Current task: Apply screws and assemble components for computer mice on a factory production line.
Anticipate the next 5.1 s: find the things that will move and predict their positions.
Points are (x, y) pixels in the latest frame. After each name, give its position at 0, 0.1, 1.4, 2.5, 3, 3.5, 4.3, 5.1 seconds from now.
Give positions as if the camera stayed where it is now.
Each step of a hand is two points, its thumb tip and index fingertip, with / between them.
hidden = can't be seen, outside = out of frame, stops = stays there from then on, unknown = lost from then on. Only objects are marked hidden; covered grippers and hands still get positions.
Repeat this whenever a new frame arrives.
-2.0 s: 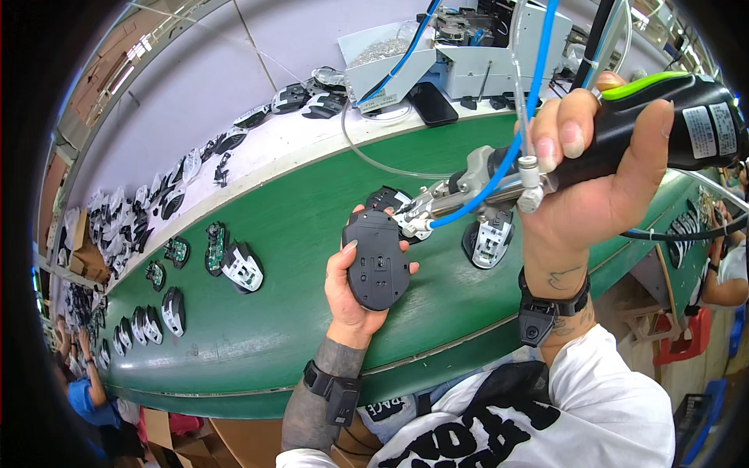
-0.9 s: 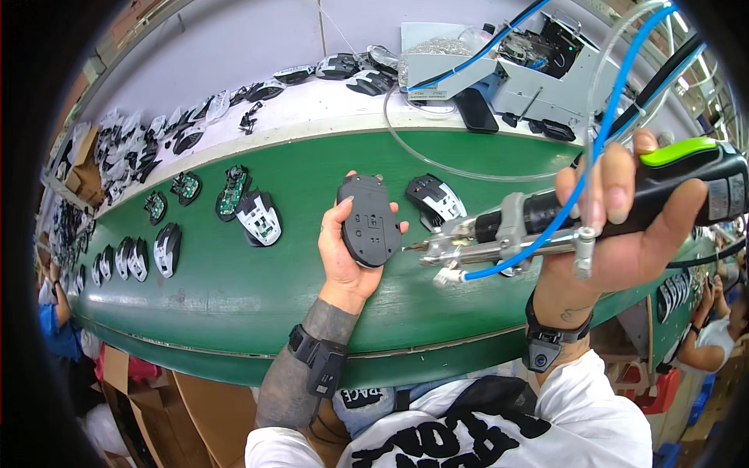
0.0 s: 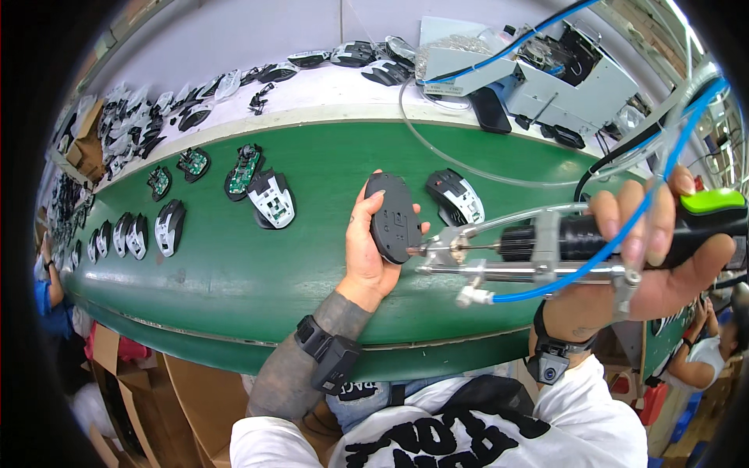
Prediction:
black and green pneumatic screwdriver: (626, 234) (615, 235) (653, 200) (665, 213) (653, 206) (661, 211) (659, 221) (625, 236)
black and white mouse: (393, 218) (396, 222) (458, 232) stops
black and white mouse: (272, 199) (272, 199) (362, 195) (432, 240) (433, 248) (396, 220) (410, 232) (377, 219)
left hand: (377, 194)/(383, 173) (379, 198)/(388, 175) (368, 203)/(354, 175) (393, 205)/(411, 180) (406, 211)/(434, 194) (360, 186)/(384, 170) (378, 195)/(403, 175) (346, 189)/(373, 165)
right hand: (727, 254)/(691, 168) (719, 248)/(671, 169) (716, 214)/(680, 151) (724, 234)/(701, 167) (717, 228)/(689, 160) (723, 230)/(697, 167) (737, 245)/(704, 189) (730, 257)/(688, 171)

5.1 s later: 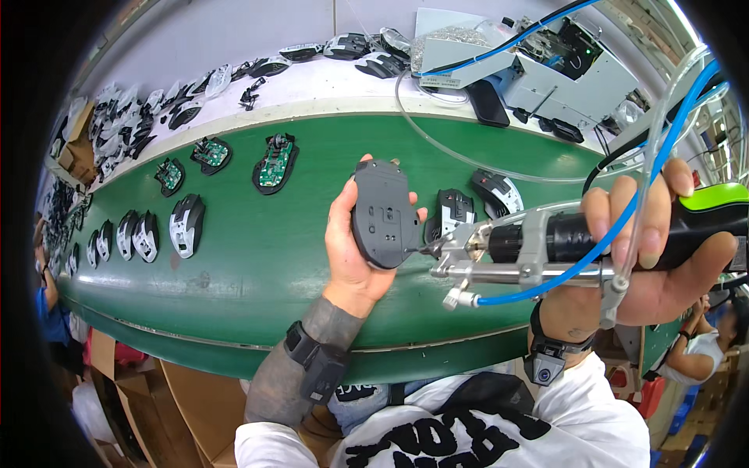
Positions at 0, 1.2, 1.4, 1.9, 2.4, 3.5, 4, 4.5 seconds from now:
black and green pneumatic screwdriver: (626, 232) (599, 222) (629, 197) (660, 162) (664, 148) (637, 157) (615, 170) (611, 155)
black and white mouse: (384, 214) (389, 219) (457, 240) stops
black and white mouse top shell: (186, 225) (186, 225) (186, 225) (302, 147) (305, 149) (315, 160) stops
black and white mouse top shell: (145, 235) (145, 235) (145, 235) (145, 235) (145, 235) (218, 167) (246, 172) (247, 184)
black and white mouse top shell: (126, 234) (126, 234) (126, 234) (126, 234) (126, 234) (126, 234) (126, 234) (148, 225)
left hand: (349, 184)/(375, 159) (405, 200)/(395, 183) (332, 188)/(310, 153) (308, 147)/(292, 124) (315, 160)/(304, 135) (234, 170)/(212, 156) (260, 177)/(244, 156) (166, 217)/(146, 205)
right hand: (724, 254)/(686, 175) (711, 214)/(647, 138) (697, 186)/(644, 115) (669, 151)/(622, 109) (670, 139)/(630, 107) (661, 143)/(631, 111) (664, 141)/(613, 111) (634, 140)/(607, 111)

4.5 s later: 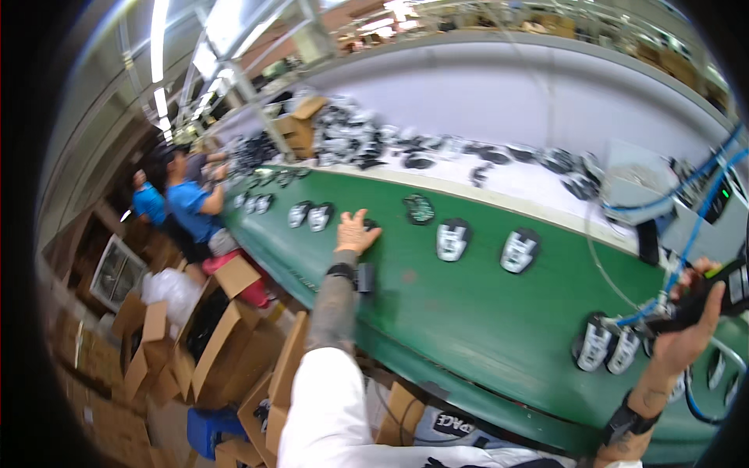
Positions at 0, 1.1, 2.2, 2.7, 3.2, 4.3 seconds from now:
black and green pneumatic screwdriver: (702, 300) (700, 299) (691, 290) (708, 295) (720, 320) (711, 319)
black and white mouse top shell: (520, 250) (520, 250) (506, 259) (511, 271) (569, 308) (565, 324)
black and white mouse top shell: (366, 227) (412, 218) (440, 225) stops
black mouse base with green circuit board: hidden hidden hidden hidden (566, 306) (566, 323)
left hand: (378, 230)/(364, 211) (423, 224)/(420, 203) (514, 273)/(514, 248) (517, 283)/(514, 256) (559, 280)/(578, 277) (563, 304)/(579, 290)
right hand: (718, 286)/(708, 263) (713, 292)/(702, 267) (697, 278)/(683, 278) (702, 275)/(688, 276) (743, 307)/(731, 285) (743, 321)/(731, 287)

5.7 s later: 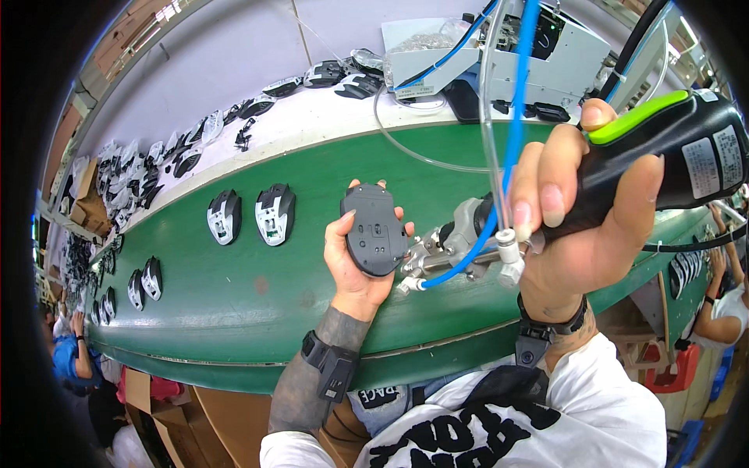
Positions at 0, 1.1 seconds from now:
black and green pneumatic screwdriver: (591, 185) (615, 165)
black and white mouse top shell: (373, 230) (419, 228)
left hand: (348, 214)/(360, 182) (361, 199)/(334, 169)
right hand: (666, 162)/(580, 104) (684, 134)/(622, 94)

